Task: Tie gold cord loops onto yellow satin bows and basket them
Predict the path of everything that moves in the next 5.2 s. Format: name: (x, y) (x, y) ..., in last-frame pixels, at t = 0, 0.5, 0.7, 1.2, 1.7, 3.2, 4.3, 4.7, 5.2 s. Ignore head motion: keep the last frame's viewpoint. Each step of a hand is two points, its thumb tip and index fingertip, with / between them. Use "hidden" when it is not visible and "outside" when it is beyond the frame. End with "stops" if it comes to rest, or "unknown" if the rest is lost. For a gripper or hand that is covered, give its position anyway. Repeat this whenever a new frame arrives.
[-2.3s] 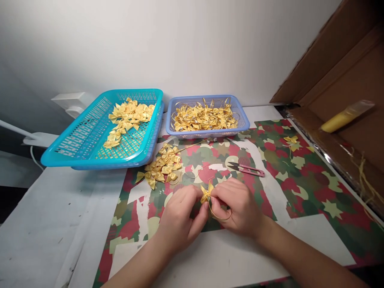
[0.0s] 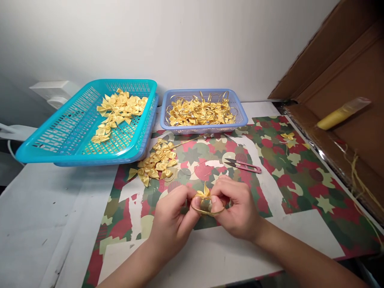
yellow satin bow with gold cord loop: (205, 195) (203, 197) (202, 196) (202, 196) (201, 201) (199, 186) (207, 192) (205, 196) (204, 196)
pink thread snips: (243, 166) (243, 166) (243, 166) (243, 166) (243, 166) (229, 197) (236, 197) (217, 199) (215, 197)
left hand: (197, 196)/(195, 213) (194, 195)/(197, 209) (201, 202)/(198, 211) (198, 201)/(197, 214) (199, 200)/(197, 215) (197, 189)/(195, 186) (202, 194)/(207, 186) (207, 199)/(203, 194) (205, 200)/(202, 195)
right hand: (213, 197)/(221, 210) (214, 201)/(219, 210) (213, 200)/(213, 212) (211, 200)/(214, 210) (211, 206)/(215, 217) (226, 194)/(231, 194) (225, 196)/(217, 191) (215, 202)/(214, 196) (213, 201)/(213, 197)

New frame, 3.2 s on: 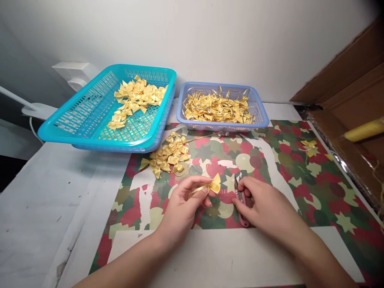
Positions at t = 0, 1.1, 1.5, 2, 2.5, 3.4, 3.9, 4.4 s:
yellow satin bow with gold cord loop: (212, 185) (221, 192) (218, 196) (217, 196) (217, 196) (219, 197) (220, 192) (228, 185)
pink thread snips: (241, 200) (257, 203) (232, 201) (231, 199) (232, 199) (232, 200) (249, 165) (255, 168)
left hand: (210, 188)/(209, 185) (216, 194)/(221, 186) (220, 200)/(216, 194) (219, 201)/(215, 195) (219, 198)/(214, 195) (220, 200)/(214, 195) (215, 199)/(213, 203) (215, 220)/(228, 197)
right hand: (237, 196)/(244, 197) (243, 200)/(234, 193) (230, 205)/(227, 198) (228, 203)/(227, 198) (229, 202)/(231, 201) (232, 202)/(231, 203) (242, 166)/(244, 161) (223, 214)/(218, 201)

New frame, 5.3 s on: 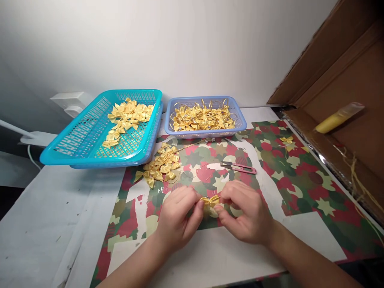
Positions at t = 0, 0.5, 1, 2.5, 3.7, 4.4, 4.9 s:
yellow satin bow with gold cord loop: (211, 202) (208, 197) (208, 197) (208, 194) (207, 199) (205, 191) (203, 194)
left hand: (199, 201)/(202, 212) (198, 200)/(201, 203) (201, 205)/(206, 205) (201, 197)/(205, 200) (202, 203)/(203, 213) (202, 196)/(196, 211) (196, 192)/(196, 209)
right hand: (223, 203)/(228, 210) (216, 219)/(216, 210) (214, 197)/(211, 198) (214, 200)/(213, 202) (212, 201)/(218, 216) (211, 196)/(216, 206) (208, 191)/(216, 202)

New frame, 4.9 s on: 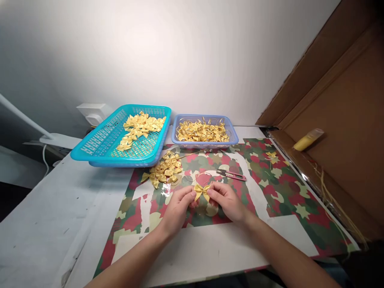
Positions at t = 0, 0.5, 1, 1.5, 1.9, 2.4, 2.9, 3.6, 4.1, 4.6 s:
yellow satin bow with gold cord loop: (202, 192) (199, 193) (202, 195) (207, 199) (204, 196) (203, 196) (204, 199) (204, 198) (203, 197) (203, 194)
pink thread snips: (232, 174) (230, 173) (227, 172) (227, 173) (219, 198) (218, 198) (217, 198) (215, 199) (214, 198) (230, 189)
left hand: (197, 190)/(196, 205) (197, 190)/(191, 199) (201, 194)/(201, 195) (206, 196)/(209, 193) (204, 195)/(206, 190) (204, 197)/(208, 190) (204, 194)/(208, 192) (205, 196)/(211, 189) (206, 195)/(212, 189) (201, 199)/(208, 188)
right hand: (207, 188)/(213, 200) (226, 174)/(230, 170) (226, 174)/(227, 172) (229, 170)/(228, 175) (215, 198)/(221, 202) (212, 196)/(220, 201) (211, 197)/(220, 203) (209, 197)/(221, 204) (208, 196)/(217, 207) (215, 184)/(217, 179)

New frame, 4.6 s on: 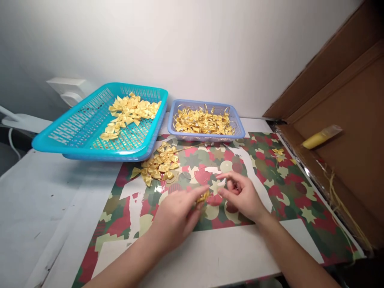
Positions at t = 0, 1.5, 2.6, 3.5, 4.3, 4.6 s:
yellow satin bow with gold cord loop: (203, 197) (215, 136) (194, 178) (189, 184) (199, 187) (198, 186)
pink thread snips: (232, 189) (218, 174) (218, 174) (218, 174) (227, 176) (231, 172)
left hand: (201, 204)/(209, 190) (193, 183)/(194, 175) (185, 184)/(187, 186) (189, 183)/(185, 184) (195, 190)/(196, 189) (196, 190)/(197, 188)
right hand: (218, 186)/(219, 179) (219, 132)/(216, 137) (213, 169)/(209, 178) (195, 179)/(192, 182) (229, 179)/(234, 181) (236, 174)/(234, 177)

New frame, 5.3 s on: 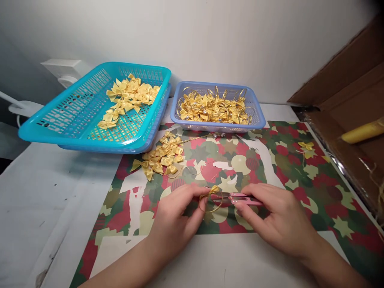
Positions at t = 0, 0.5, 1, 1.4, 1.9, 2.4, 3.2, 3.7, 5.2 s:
yellow satin bow with gold cord loop: (214, 191) (216, 193) (215, 192) (214, 193) (215, 194) (214, 197) (208, 199) (205, 204) hidden
pink thread snips: (239, 198) (238, 201) (240, 200) (239, 200) (239, 200) (245, 202) (242, 170) hidden (234, 181)
left hand: (204, 199)/(211, 196) (205, 201)/(213, 196) (205, 201)/(213, 198) (206, 203)/(214, 199) (206, 202)/(214, 198) (205, 202)/(211, 197) (208, 196)/(203, 201) (210, 204)/(210, 205) (196, 190)/(198, 189)
right hand: (239, 200)/(240, 203) (235, 201)/(238, 206) (237, 199)/(239, 203) (236, 198)/(239, 204) (235, 198)/(238, 205) (245, 202)/(247, 203) (240, 173)/(244, 173) (216, 194)/(219, 201) unknown

